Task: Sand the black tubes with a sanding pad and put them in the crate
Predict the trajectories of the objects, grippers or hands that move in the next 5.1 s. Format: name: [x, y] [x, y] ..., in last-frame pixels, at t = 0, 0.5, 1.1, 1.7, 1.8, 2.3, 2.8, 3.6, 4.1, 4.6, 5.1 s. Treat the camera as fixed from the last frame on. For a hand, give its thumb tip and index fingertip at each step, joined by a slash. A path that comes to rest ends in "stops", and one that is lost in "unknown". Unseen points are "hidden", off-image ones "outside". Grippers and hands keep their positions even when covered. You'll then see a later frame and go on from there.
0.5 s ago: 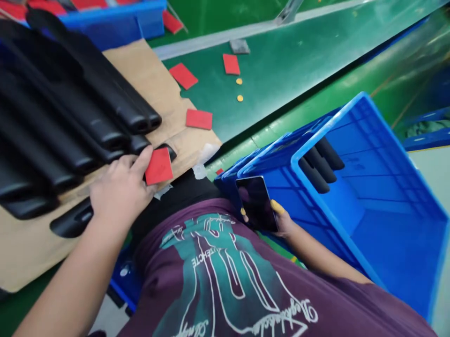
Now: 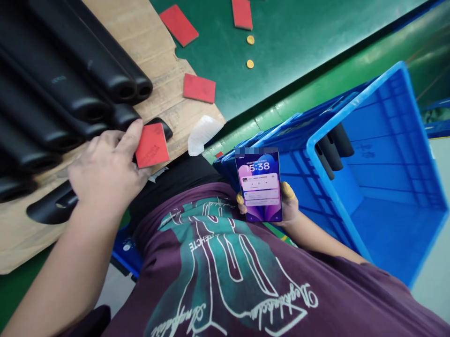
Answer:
smartphone: [259, 185] [257, 183] [255, 182] [252, 182] [252, 181] [245, 182] [231, 182] hidden hidden hidden hidden
black slotted tube: [101, 172] [101, 172] [101, 172] [101, 172] [101, 172] [101, 172] [101, 172] [116, 175] [129, 174] [131, 175] [133, 172]
red and grey sanding pad: [151, 145] [151, 144] [151, 143] [151, 143] [151, 144] [153, 145] [152, 147] [160, 151] [181, 137] [179, 135] [170, 131]
left hand: [146, 160]/[132, 121] [150, 160]/[137, 120] [150, 163]/[136, 120] [150, 161]/[136, 120] [149, 162]/[136, 120] [147, 163]/[134, 121] [149, 162]/[137, 123] [140, 160]/[144, 125] [157, 169]/[140, 146] [161, 165]/[149, 147] [160, 162]/[151, 143]
right hand: [286, 183]/[243, 183] [282, 179]/[240, 181] [279, 179]/[240, 181] [272, 177]/[238, 179] [270, 175]/[236, 180] [247, 182]/[236, 185] [226, 180]/[225, 180] [143, 186]/[151, 145] [173, 153]/[176, 136] [169, 147]/[166, 131] [164, 148]/[161, 135]

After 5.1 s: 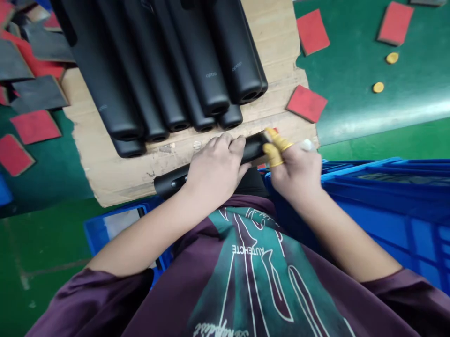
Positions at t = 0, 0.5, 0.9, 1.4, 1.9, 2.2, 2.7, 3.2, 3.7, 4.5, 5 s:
black slotted tube: [214, 165] [214, 163] [215, 162] [215, 162] [210, 164] [213, 162] [212, 166] [209, 169] [211, 171] [213, 179] [211, 172]
red and grey sanding pad: [273, 140] [253, 153] [275, 135] [276, 134] [267, 136] [281, 136] [367, 175] [333, 195] hidden hidden hidden
left hand: [242, 165]/[240, 144] [238, 163]/[237, 142] [239, 163]/[237, 141] [240, 163]/[238, 141] [239, 163]/[239, 142] [239, 162]/[239, 138] [241, 162]/[239, 138] [243, 166]/[237, 138] [242, 173]/[235, 149] [244, 177]/[233, 156] [241, 169]/[236, 145]
right hand: [260, 156]/[256, 141] [256, 159]/[249, 144] [260, 154]/[255, 137] [263, 153]/[255, 139] [255, 155]/[253, 139] [272, 144]/[259, 137] outside/[310, 126] [354, 202]/[307, 194] unknown

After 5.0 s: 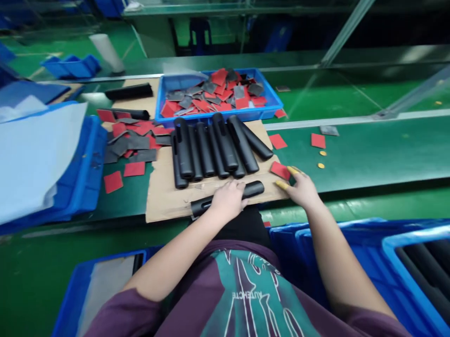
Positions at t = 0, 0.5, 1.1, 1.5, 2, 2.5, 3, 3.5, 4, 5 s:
red and grey sanding pad: [281, 170] [289, 168] [268, 183] [263, 188] [264, 178] [260, 187] [266, 180] [264, 177] [262, 189] [265, 181]
right hand: [276, 181]/[283, 171] [297, 171]/[284, 172] [259, 185]/[266, 165] [255, 184]/[260, 169] [257, 183]/[261, 167] [256, 184]/[260, 168] [259, 181]/[261, 165] [259, 181]/[261, 168] [259, 184]/[261, 171] [259, 185]/[262, 173]

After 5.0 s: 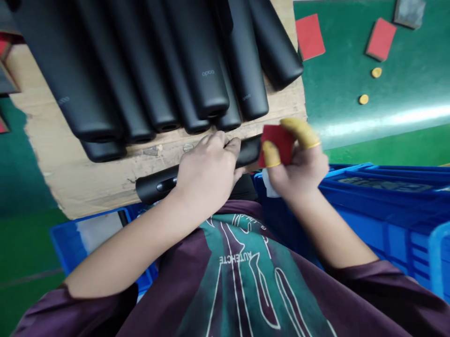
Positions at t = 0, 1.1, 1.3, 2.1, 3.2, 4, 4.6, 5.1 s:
black slotted tube: [205, 168] [201, 170] [203, 170] [207, 168] [206, 183] [227, 194] [224, 190] [221, 190]
red and grey sanding pad: [276, 146] [265, 152] [274, 150] [298, 124] [259, 151] [238, 183] [263, 152] [230, 183]
left hand: [237, 168]/[235, 149] [237, 167]/[236, 146] [236, 167]/[235, 145] [237, 169]/[233, 149] [156, 205]/[170, 188] [181, 224]/[205, 203] [187, 221]/[200, 197] [185, 215]/[199, 199]
right hand: [264, 154]/[277, 129] [265, 149]/[272, 124] [266, 147]/[273, 122] [285, 130]/[305, 101] [246, 165]/[260, 122] [241, 190]/[237, 160] [249, 168]/[242, 143] [240, 185]/[228, 160]

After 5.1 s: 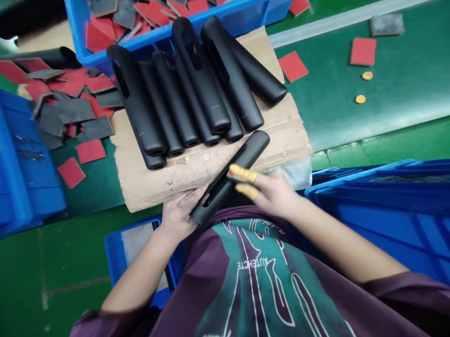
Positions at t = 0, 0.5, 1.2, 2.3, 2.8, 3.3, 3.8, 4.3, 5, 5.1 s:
black slotted tube: [230, 179] [230, 178] [230, 180] [225, 177] [237, 172] [245, 181] [246, 185] [244, 185] stops
red and grey sanding pad: [238, 176] [269, 143] [248, 163] [263, 148] [238, 169] [269, 156] [223, 223] [238, 204] [225, 230] [237, 201]
left hand: [205, 200]/[214, 182] [208, 201]/[212, 183] [206, 200]/[212, 186] [207, 193]/[208, 183] [215, 196]/[218, 184] [219, 212]/[230, 192] [221, 217]/[233, 204] [218, 217]/[231, 196] [218, 214]/[229, 191] [222, 216]/[232, 193]
right hand: [245, 176]/[235, 159] [252, 166]/[245, 148] [247, 167]/[243, 150] [262, 147]/[256, 132] [238, 178]/[232, 161] [254, 174]/[246, 155] [233, 218]/[220, 196] [235, 214]/[220, 192] [235, 223]/[218, 202] [239, 207]/[225, 188]

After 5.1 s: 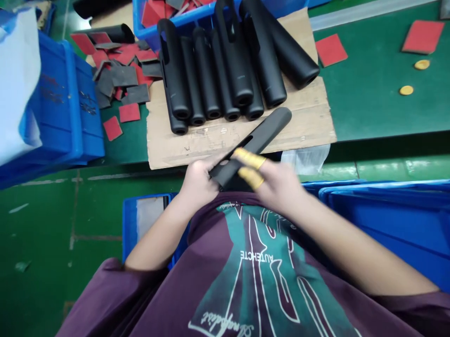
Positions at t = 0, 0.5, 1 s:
red and grey sanding pad: [243, 163] [282, 118] [245, 150]
left hand: [227, 176]/[240, 156] [230, 178]/[234, 162] [226, 177]/[230, 157]
right hand: [244, 166]/[234, 151] [266, 137]/[260, 121] [252, 143]/[248, 130]

